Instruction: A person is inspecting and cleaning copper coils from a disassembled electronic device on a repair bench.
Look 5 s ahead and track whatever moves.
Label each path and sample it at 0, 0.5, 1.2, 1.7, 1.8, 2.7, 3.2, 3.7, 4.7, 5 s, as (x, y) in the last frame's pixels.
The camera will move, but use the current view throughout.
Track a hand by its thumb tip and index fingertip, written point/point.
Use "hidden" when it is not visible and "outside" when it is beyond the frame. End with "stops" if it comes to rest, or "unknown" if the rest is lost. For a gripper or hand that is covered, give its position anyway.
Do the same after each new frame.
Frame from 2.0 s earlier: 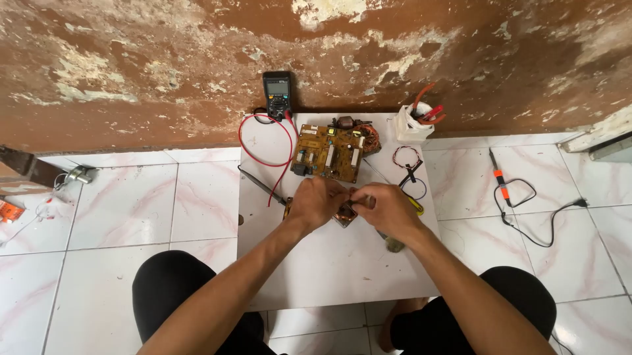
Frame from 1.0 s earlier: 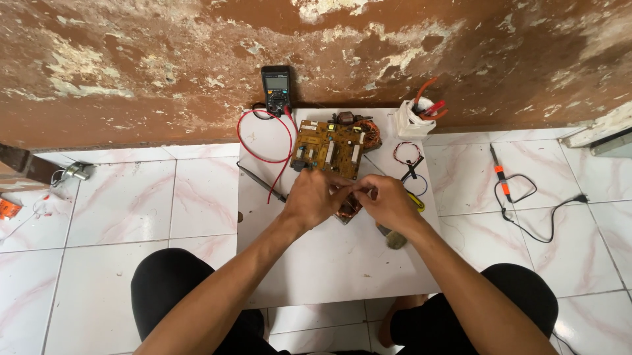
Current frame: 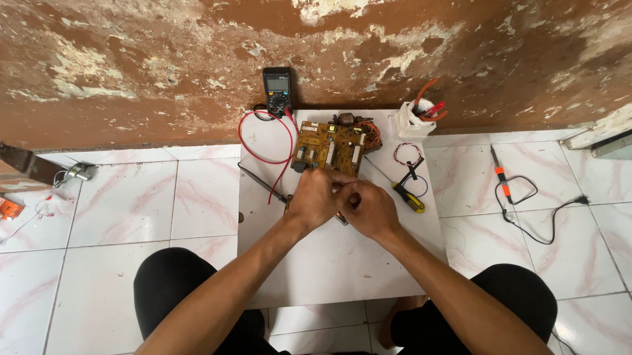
left hand: (354, 189)/(358, 181) (344, 181)/(347, 173) (347, 194)/(345, 179) (347, 190)/(340, 178) (348, 190)/(341, 179) (350, 192)/(337, 181) (349, 190)/(335, 178) (349, 190)/(336, 178) (347, 188)/(333, 177) (346, 185)/(333, 176)

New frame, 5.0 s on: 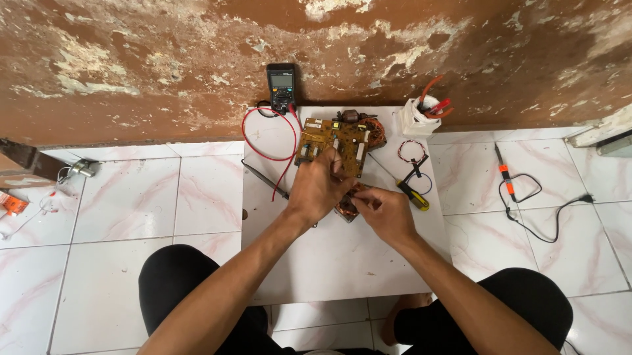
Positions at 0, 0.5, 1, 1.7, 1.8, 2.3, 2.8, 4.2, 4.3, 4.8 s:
left hand: (350, 182)/(337, 173) (352, 187)/(339, 178) (352, 187)/(338, 180) (351, 187)/(337, 181) (351, 187)/(337, 181) (350, 188)/(338, 182) (349, 190)/(337, 185) (346, 246)/(339, 253) (348, 248)/(342, 254) (357, 249)/(350, 256)
right hand: (354, 203)/(354, 199) (350, 197)/(353, 195) (353, 195)/(350, 191) (352, 197)/(351, 191) (351, 194)/(351, 191) (355, 197)/(352, 192) (361, 196)/(352, 184) (400, 222)/(364, 214) (383, 237)/(357, 212) (397, 208)/(371, 217)

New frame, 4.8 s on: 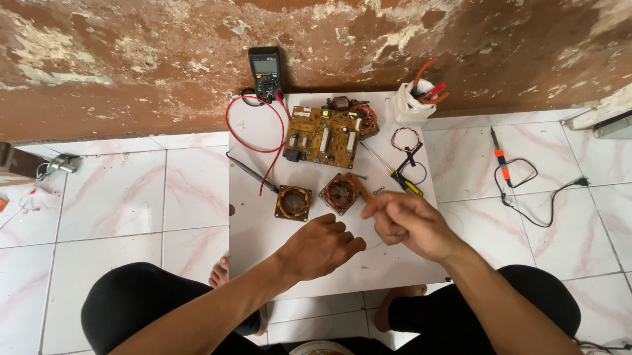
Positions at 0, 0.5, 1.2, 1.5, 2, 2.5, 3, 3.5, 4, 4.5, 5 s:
left hand: (350, 245)/(343, 252) (353, 259)/(346, 257) (333, 208)/(330, 203) (329, 200)/(328, 199) (342, 197)/(340, 193) (339, 196)/(330, 198) (337, 197)/(329, 198) (330, 191)/(325, 190) (329, 194)/(327, 192) stops
right hand: (390, 202)/(363, 213) (375, 191)/(371, 199) (371, 205)/(371, 217) (368, 201)/(369, 212) (367, 200)/(368, 210) (359, 200)/(363, 206) (357, 204)/(364, 215) (357, 204)/(364, 215) (352, 211)/(356, 224) (352, 206)/(358, 222) (350, 207)/(351, 222)

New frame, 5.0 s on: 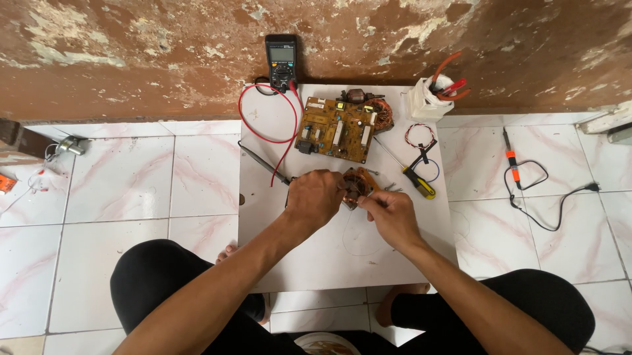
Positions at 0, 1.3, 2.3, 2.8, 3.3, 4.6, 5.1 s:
left hand: (338, 192)/(338, 188) (331, 186)/(332, 187) (340, 192)/(345, 182) (345, 206)/(344, 193) (343, 210)/(339, 205) (349, 218)/(348, 213) (347, 217)/(346, 213)
right hand: (361, 202)/(362, 217) (377, 175)/(370, 195) (438, 217)/(421, 237) (445, 247)/(431, 269) (460, 186)/(435, 196) (380, 198)/(378, 207) (375, 194)/(377, 198)

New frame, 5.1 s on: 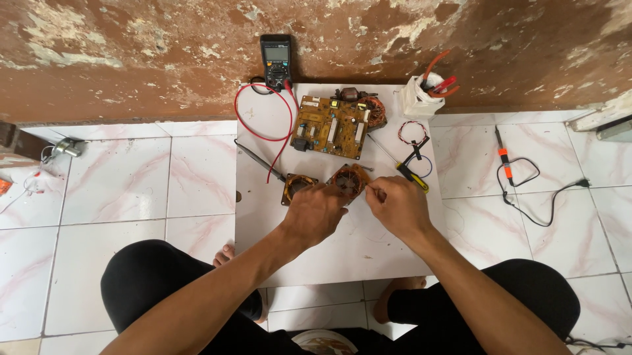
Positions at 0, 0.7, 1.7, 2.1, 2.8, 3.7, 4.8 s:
left hand: (341, 212)/(341, 208) (332, 197)/(331, 198) (344, 192)/(340, 193) (357, 180)/(361, 178) (340, 220)/(335, 208) (343, 192)/(344, 193) (322, 192)/(339, 203)
right hand: (369, 188)/(371, 192) (365, 192)/(363, 202) (366, 187)/(371, 189) (357, 203)/(345, 205) (366, 213)/(361, 223) (336, 279)/(363, 278) (347, 289)/(364, 286)

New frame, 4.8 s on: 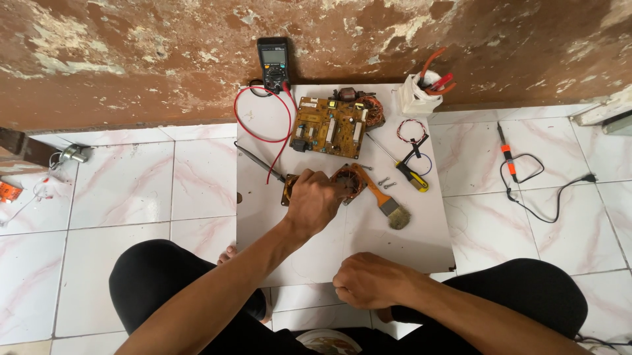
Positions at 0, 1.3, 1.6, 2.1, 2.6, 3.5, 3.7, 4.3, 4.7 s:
left hand: (321, 193)/(338, 203) (348, 197)/(338, 202) (344, 197)/(339, 203) (345, 198)/(339, 203) (343, 198)/(338, 204) (344, 194)/(340, 197) (346, 192)/(343, 193) (350, 186)/(350, 188) (348, 188)/(349, 191)
right hand: (347, 288)/(363, 285) (461, 162)/(431, 149) (485, 129)/(483, 119) (378, 189)/(376, 189) (381, 190)/(375, 194) (369, 189)/(369, 196) (367, 187)/(367, 195) (371, 188)/(370, 193) (367, 187)/(364, 193)

